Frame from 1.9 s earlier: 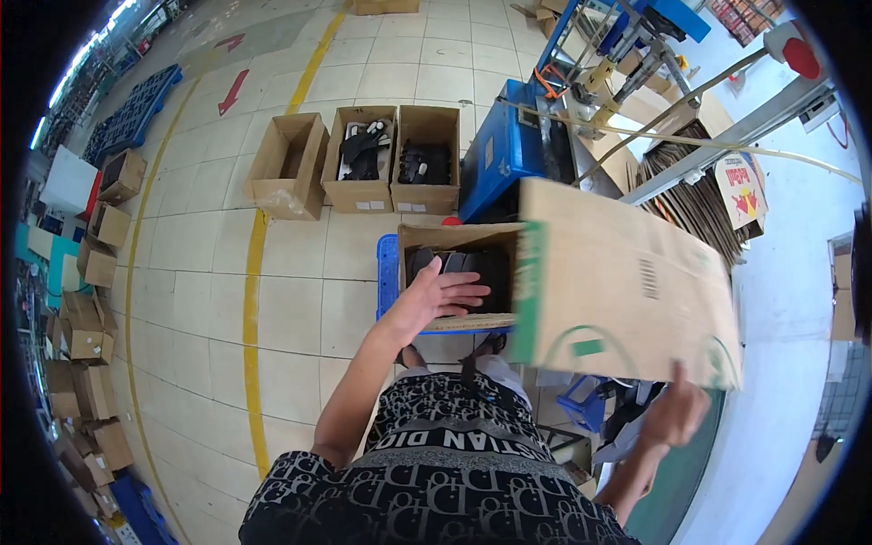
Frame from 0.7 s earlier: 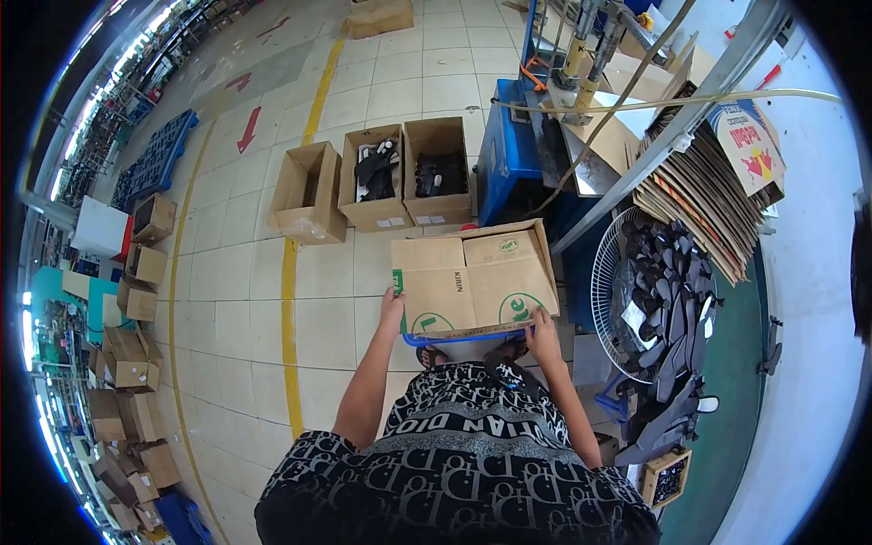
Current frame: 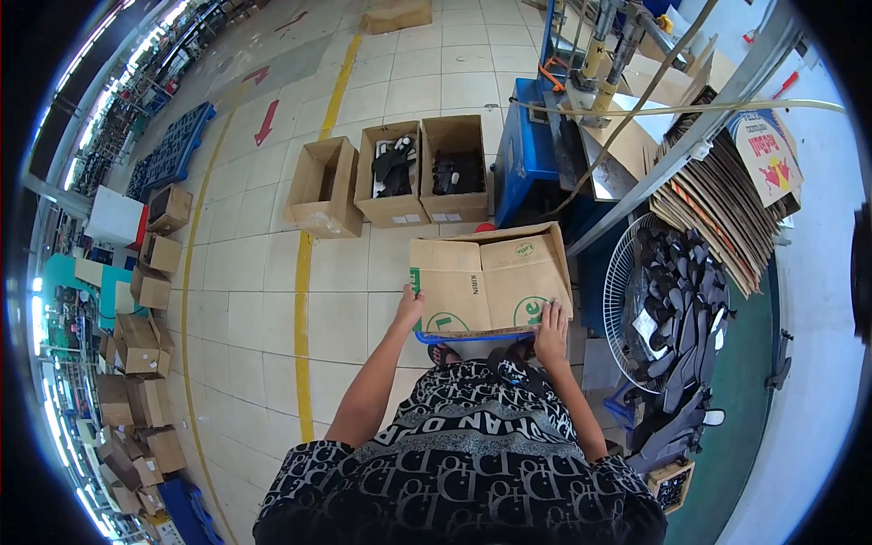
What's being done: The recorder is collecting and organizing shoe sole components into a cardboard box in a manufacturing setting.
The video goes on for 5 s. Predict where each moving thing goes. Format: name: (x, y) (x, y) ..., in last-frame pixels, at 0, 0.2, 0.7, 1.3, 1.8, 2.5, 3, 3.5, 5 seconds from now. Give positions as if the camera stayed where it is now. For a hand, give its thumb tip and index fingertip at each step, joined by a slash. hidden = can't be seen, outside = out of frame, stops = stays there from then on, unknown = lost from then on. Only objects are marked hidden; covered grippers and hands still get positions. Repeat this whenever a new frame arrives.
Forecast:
cardboard sheet with green print: (486, 285) (486, 284) (486, 286) (482, 288) (496, 298) (485, 308) (485, 305) (489, 318) (488, 307)
left hand: (423, 291)/(415, 287) (425, 291)/(416, 287) (428, 287)/(417, 286) (416, 282)/(413, 290) (447, 294)/(436, 288) (465, 334)/(467, 293) (455, 293)/(446, 276) (457, 297)/(446, 290) (475, 328)/(474, 306)
right hand: (535, 327)/(550, 302) (542, 321)/(552, 300) (542, 320)/(552, 296) (532, 294)/(535, 276) (527, 307)/(535, 281) (515, 311)/(520, 283) (518, 282)/(529, 268) (521, 289)/(534, 282) (516, 336)/(520, 303)

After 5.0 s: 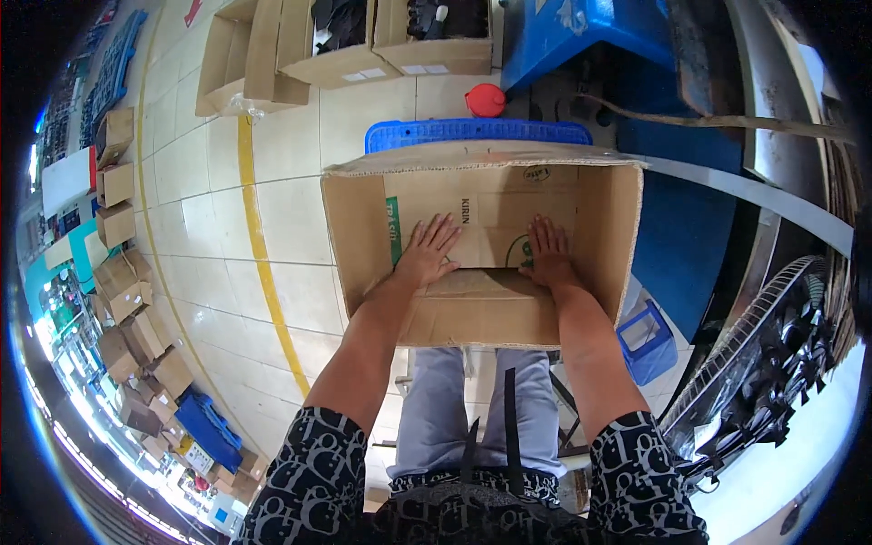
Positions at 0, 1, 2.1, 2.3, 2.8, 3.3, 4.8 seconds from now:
black shoe sole: hidden hidden (754, 429) (753, 427) (752, 526) outside (428, 443)
black shoe sole: hidden hidden hidden hidden hidden (713, 497) (567, 429)
left hand: (458, 262)/(458, 227) outside (580, 533)/(624, 478) (603, 474)/(621, 414) (724, 532)/(765, 464) outside/(695, 512) (459, 392)/(468, 365)
right hand: (518, 270)/(531, 223) (610, 389)/(613, 324) (740, 434)/(764, 433) (740, 429)/(755, 425) (742, 532)/(753, 522) (741, 420)/(760, 413) (607, 299)/(594, 303)

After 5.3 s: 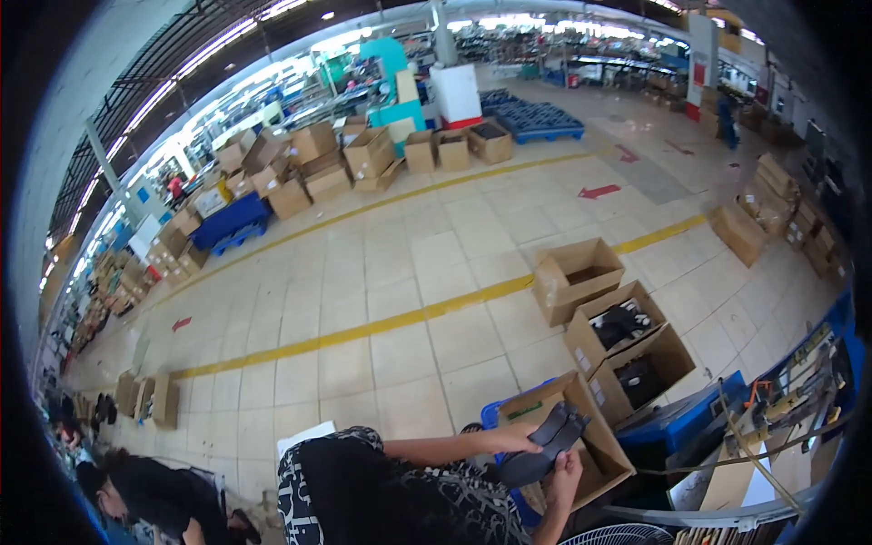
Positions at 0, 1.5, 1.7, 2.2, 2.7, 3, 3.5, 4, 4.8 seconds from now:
black shoe sole: (540, 436) (524, 420) (526, 416) (542, 409) stops
black shoe sole: (546, 455) (527, 432) (528, 428) (543, 420) stops
black shoe sole: hidden hidden hidden hidden outside outside outside (554, 500) (558, 441)
black shoe sole: hidden hidden hidden hidden hidden hidden hidden outside (564, 455)
left hand: (543, 452)/(548, 447) (356, 416)/(356, 414) (362, 409)/(360, 408) (388, 400)/(384, 398) (496, 434)/(488, 430) (569, 496)/(563, 498) outside (579, 495)/(586, 501) (572, 425)/(574, 451)
right hand: (561, 453)/(555, 454) (526, 434)/(537, 434) (525, 432)/(535, 434) (545, 442)/(541, 449) outside outside outside outside (564, 473)/(565, 467)

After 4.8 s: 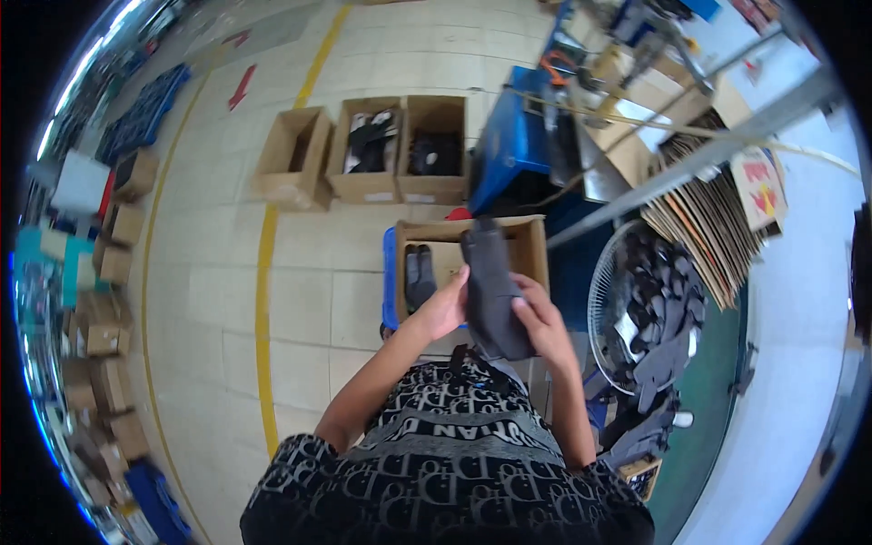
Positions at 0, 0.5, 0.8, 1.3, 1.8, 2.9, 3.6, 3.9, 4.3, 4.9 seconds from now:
black shoe sole: (476, 290) (490, 311) (497, 307) (496, 320) (467, 309) (432, 287) (420, 295) (429, 283) (443, 274) (443, 274)
black shoe sole: (499, 293) (693, 345) (671, 344) (686, 352) (500, 320) (446, 291) (431, 307) (436, 298) (461, 276) (461, 276)
left hand: (466, 268)/(492, 275) (472, 269)/(494, 274) (482, 267)/(501, 273) (494, 293)/(509, 287) (473, 284)/(476, 289) (441, 280)/(441, 280) (429, 294)/(419, 294) (423, 293)/(415, 290) (454, 295)/(455, 294) (640, 265)/(644, 264)
right hand: (520, 303)/(513, 296) (710, 348)/(701, 346) (655, 342)/(670, 353) (700, 341)/(697, 341) (511, 305)/(503, 306) (448, 288)/(448, 289) (438, 299)/(440, 298) (433, 291)/(446, 293) (541, 290)/(530, 298) (686, 355)/(693, 355)

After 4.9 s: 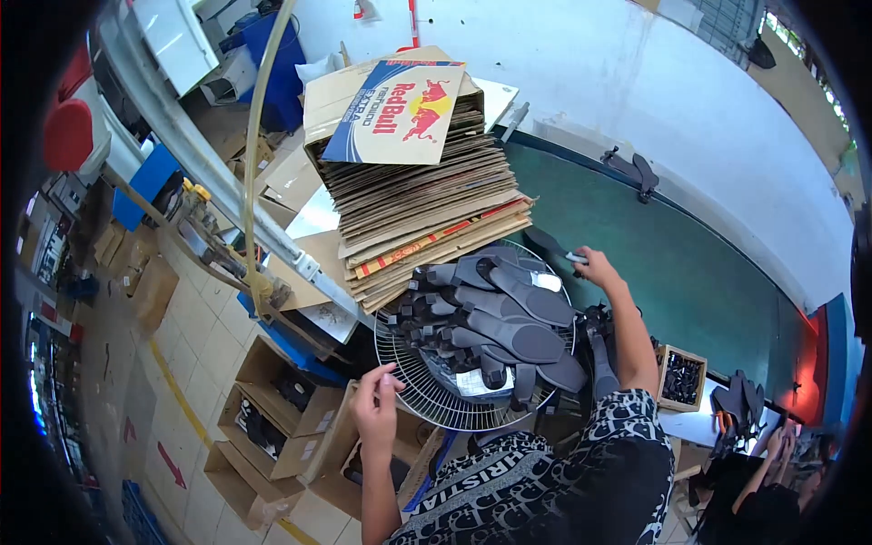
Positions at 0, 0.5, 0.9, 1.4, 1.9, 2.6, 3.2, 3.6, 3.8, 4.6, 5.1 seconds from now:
black shoe sole: (552, 248) (460, 329) (422, 428) (434, 437) (449, 411) (461, 402) (454, 411) (413, 399) (420, 397) (453, 408) (452, 403)
black shoe sole: hidden hidden hidden hidden hidden (491, 335) (518, 303) (412, 366) (427, 369) (469, 376) (469, 376)
black shoe sole: hidden hidden hidden hidden hidden (529, 364) (556, 350) (458, 397) (461, 403) (509, 356) (483, 408)
left hand: (388, 375)/(394, 365) (470, 349)/(466, 333) (398, 400)/(402, 391) (410, 413)/(415, 401) (425, 393)/(429, 378) (434, 383)/(440, 371) (427, 394)/(435, 381) (375, 382)/(416, 361) (397, 381)/(417, 374) (443, 387)/(433, 381) (425, 422)/(432, 391)
right hand: (577, 268)/(583, 256) (543, 317)/(513, 297) (514, 331)/(528, 313) (534, 301)/(550, 289) (527, 310)/(532, 284) (525, 354)/(539, 343) (555, 338)/(562, 331) (457, 390)/(467, 384) (464, 386)/(467, 376) (506, 340)/(515, 334) (507, 364)/(527, 358)

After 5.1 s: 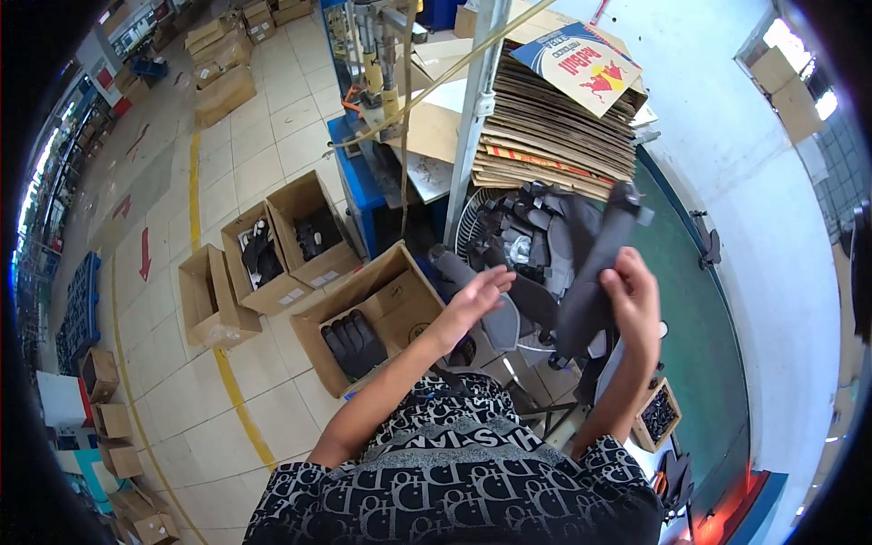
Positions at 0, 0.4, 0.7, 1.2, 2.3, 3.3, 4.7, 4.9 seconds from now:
black shoe sole: (529, 293) (529, 293) (529, 293) (529, 293) (529, 293) (504, 278) (464, 318) (456, 321)
black shoe sole: (593, 281) (378, 348) (338, 373) (372, 340) (386, 342) (377, 323) stops
black shoe sole: (580, 232) (344, 312) (410, 315) (385, 329) (412, 348) (386, 317) stops
black shoe sole: hidden hidden hidden hidden hidden (553, 232) (577, 247) (579, 276)
left hand: (493, 292)/(504, 274) (382, 352)/(390, 337) (345, 370)/(350, 367) (372, 333)/(376, 329) (384, 342)/(380, 346) (449, 317)/(454, 322) (466, 292)/(473, 284) (461, 294)/(469, 290)
right hand: (599, 274)/(614, 279) (397, 349)/(393, 331) (421, 320)/(422, 303) (399, 327)/(396, 326) (423, 355)/(425, 351) (507, 278)/(517, 273) (607, 272)/(610, 266) (620, 263)/(609, 255)

